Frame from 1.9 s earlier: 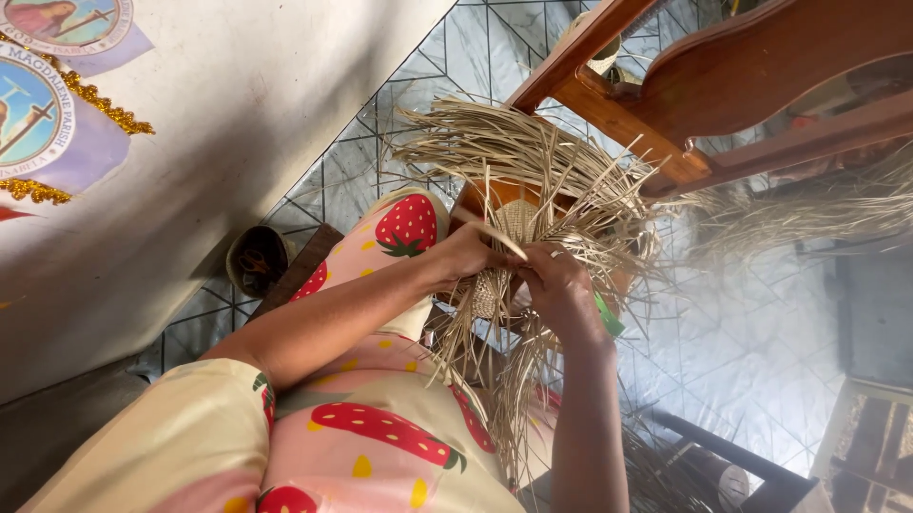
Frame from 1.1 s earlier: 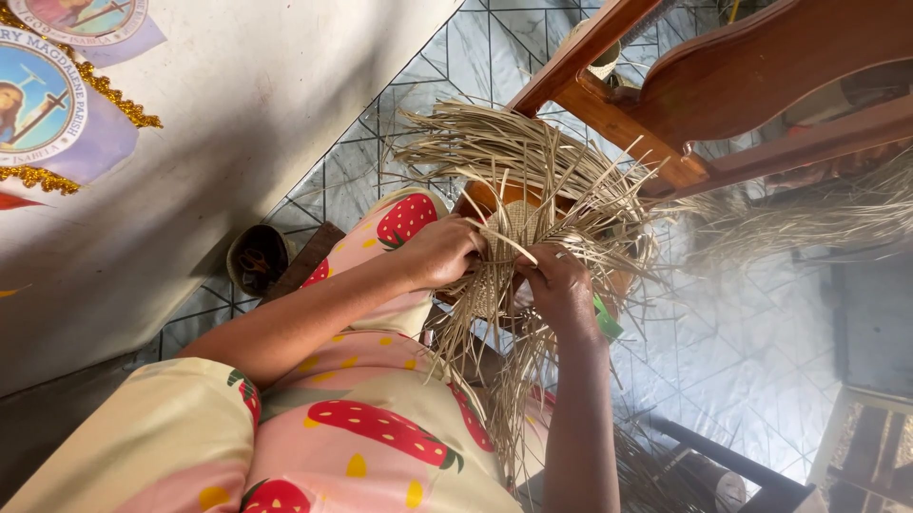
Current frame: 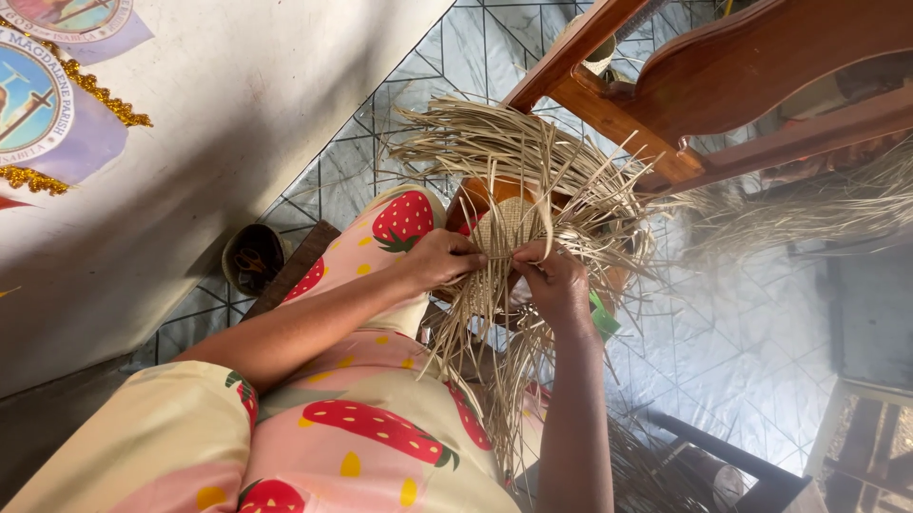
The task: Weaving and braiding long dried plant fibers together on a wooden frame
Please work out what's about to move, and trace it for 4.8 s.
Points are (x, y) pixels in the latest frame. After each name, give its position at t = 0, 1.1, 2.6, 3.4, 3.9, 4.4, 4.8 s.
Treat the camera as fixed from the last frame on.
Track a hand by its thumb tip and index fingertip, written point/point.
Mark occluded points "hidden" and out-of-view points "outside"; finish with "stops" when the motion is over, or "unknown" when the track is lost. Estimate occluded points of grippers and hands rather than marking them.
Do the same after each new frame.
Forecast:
left hand: (482, 263)/(479, 268) (470, 279)/(479, 275) (475, 270)/(468, 265) stops
right hand: (512, 262)/(517, 262) (477, 271)/(483, 260) (475, 289)/(469, 292) (482, 264)/(476, 255) (489, 277)/(485, 272) (482, 267)/(484, 268) (485, 282)/(490, 268)

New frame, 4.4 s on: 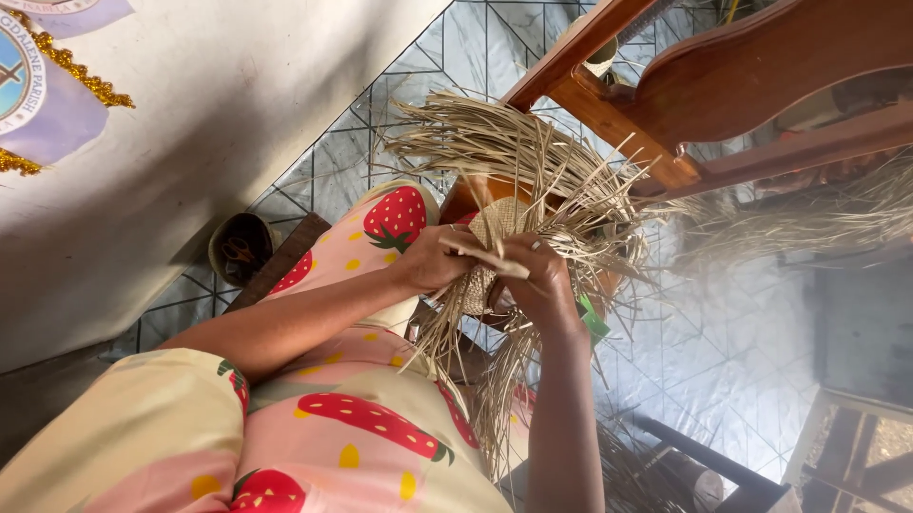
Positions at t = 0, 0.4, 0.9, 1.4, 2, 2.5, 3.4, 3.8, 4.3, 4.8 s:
left hand: (482, 262)/(486, 265) (482, 264)/(485, 261) (488, 269)/(491, 268) (486, 263)/(491, 257) (495, 263)/(496, 260) (496, 264)/(498, 262) (497, 265)/(498, 265) (500, 261)/(497, 258) (504, 263)/(505, 262) (503, 268)/(504, 262)
right hand: (486, 261)/(488, 263) (488, 277)/(494, 263) (488, 257)/(488, 253) (501, 267)/(503, 260) (498, 279)/(497, 274) (503, 262)/(506, 252) (499, 259)/(506, 249) (499, 274)/(505, 269) (507, 267)/(504, 264) (504, 260)/(503, 250)

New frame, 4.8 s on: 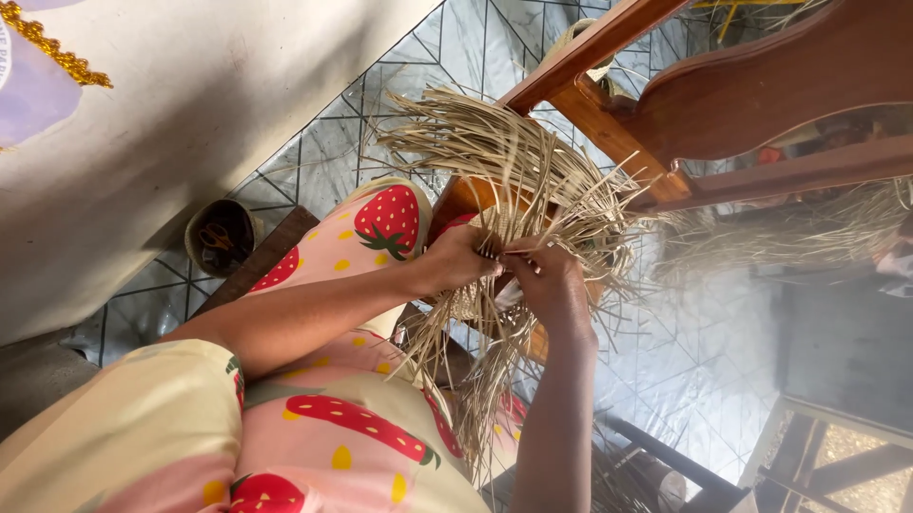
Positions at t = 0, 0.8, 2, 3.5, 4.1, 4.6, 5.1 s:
left hand: (499, 272)/(500, 266) (510, 265)/(487, 270) (503, 264)/(489, 263) (506, 259)/(488, 258) (512, 258)/(499, 250) (504, 270)/(500, 259) (507, 263)/(504, 258)
right hand: (503, 264)/(502, 255) (507, 303)/(512, 290) (508, 258)/(512, 252) (528, 273)/(536, 267) (606, 224)/(568, 235) (511, 258)/(518, 250) (517, 261)/(514, 253)

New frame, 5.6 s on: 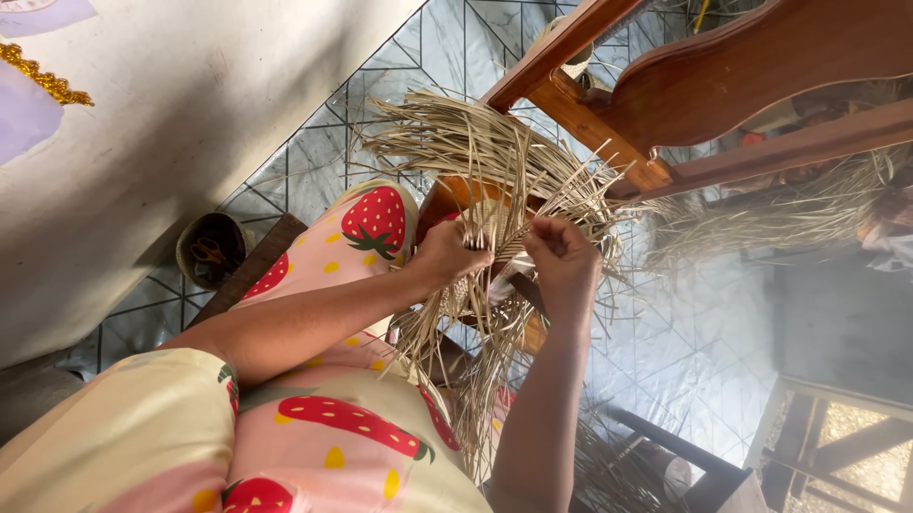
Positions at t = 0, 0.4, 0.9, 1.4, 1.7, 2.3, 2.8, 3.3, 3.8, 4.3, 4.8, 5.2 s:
partly woven straw piece with loose fiber ends: (492, 252) (492, 248) (499, 252) (492, 254) (487, 256) (481, 258) (470, 256) stops
left hand: (492, 260)/(479, 256) (494, 258)/(493, 255) (496, 248)/(486, 246) (475, 244)/(456, 256) (453, 266)/(449, 259) (454, 261)/(453, 258) (456, 262)/(448, 268) (450, 273)/(450, 274) (442, 267)/(453, 264) (451, 268)/(462, 265) (457, 272)/(462, 265) (461, 269)/(465, 268)
right hand: (528, 241)/(534, 226) (500, 257)/(503, 250) (432, 275)/(424, 284) (413, 280)/(402, 289) (412, 281)/(398, 287) (506, 283)/(507, 260) (501, 258)/(492, 270) (463, 276)/(465, 264) (464, 261)/(465, 261) (466, 267)/(460, 264) (466, 259)/(464, 255) (466, 284)/(464, 280)

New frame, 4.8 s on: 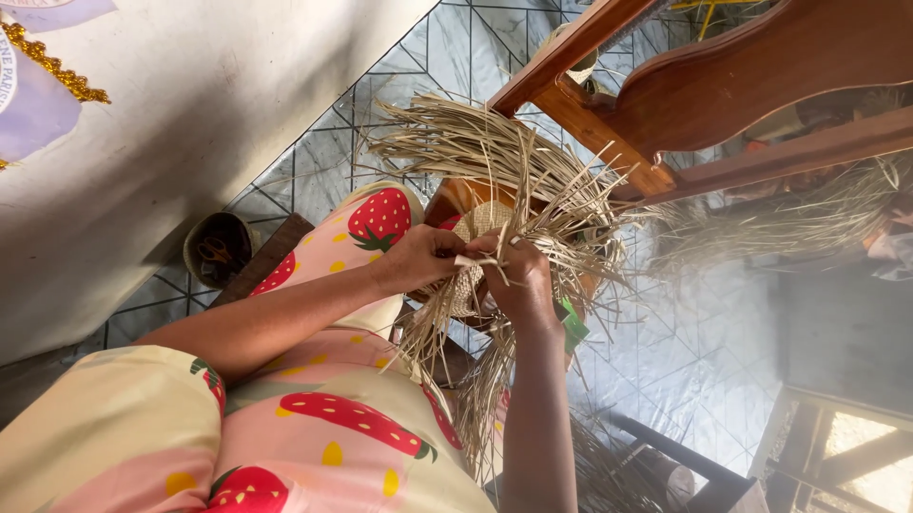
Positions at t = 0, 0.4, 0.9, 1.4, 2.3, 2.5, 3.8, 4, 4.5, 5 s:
left hand: (463, 270)/(468, 263) (467, 267)/(471, 265) (472, 267)/(474, 265) (473, 264)/(474, 267) (484, 261)/(479, 261) (485, 260)/(477, 264) (488, 256)/(476, 266) (489, 252)/(473, 266) (486, 262)/(481, 265) (494, 272)/(489, 257)
right hand: (472, 256)/(470, 253) (472, 281)/(470, 278) (476, 273)/(481, 269) (480, 262)/(484, 251) (484, 272)/(483, 270) (491, 258)/(492, 251) (493, 249)/(494, 243) (496, 266)/(494, 264) (494, 240)/(495, 237) (509, 237)/(519, 236)

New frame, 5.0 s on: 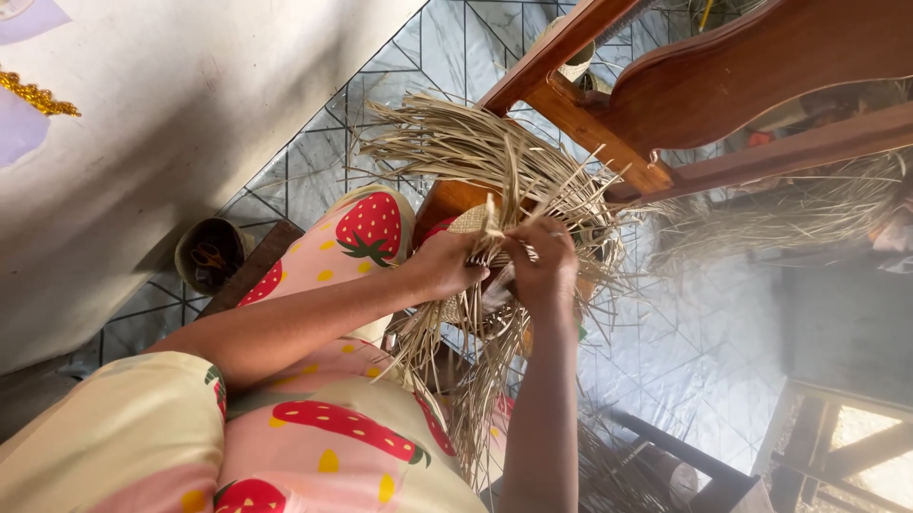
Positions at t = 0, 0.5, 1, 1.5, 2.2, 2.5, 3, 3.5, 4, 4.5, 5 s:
partly woven straw piece with loose fiber ends: (479, 256) (487, 255) (485, 257) (451, 264) (451, 264) (458, 268) (534, 311) stops
left hand: (490, 276)/(484, 261) (491, 265)/(477, 264) (487, 254)/(477, 251) (463, 156)/(461, 155) (515, 325)/(529, 297) (488, 392)/(501, 348) (442, 393)/(474, 359) (382, 370)/(413, 349) (454, 449)/(489, 444) (506, 467)/(534, 462) (489, 347)/(494, 346)
right hand: (504, 240)/(514, 239) (510, 284)/(519, 276) (579, 267)/(519, 259) (447, 359)/(437, 351) outside/(588, 512) (558, 495)/(556, 482) (531, 480)/(529, 472) (470, 511)/(468, 502) outside outside (521, 371)/(522, 359)

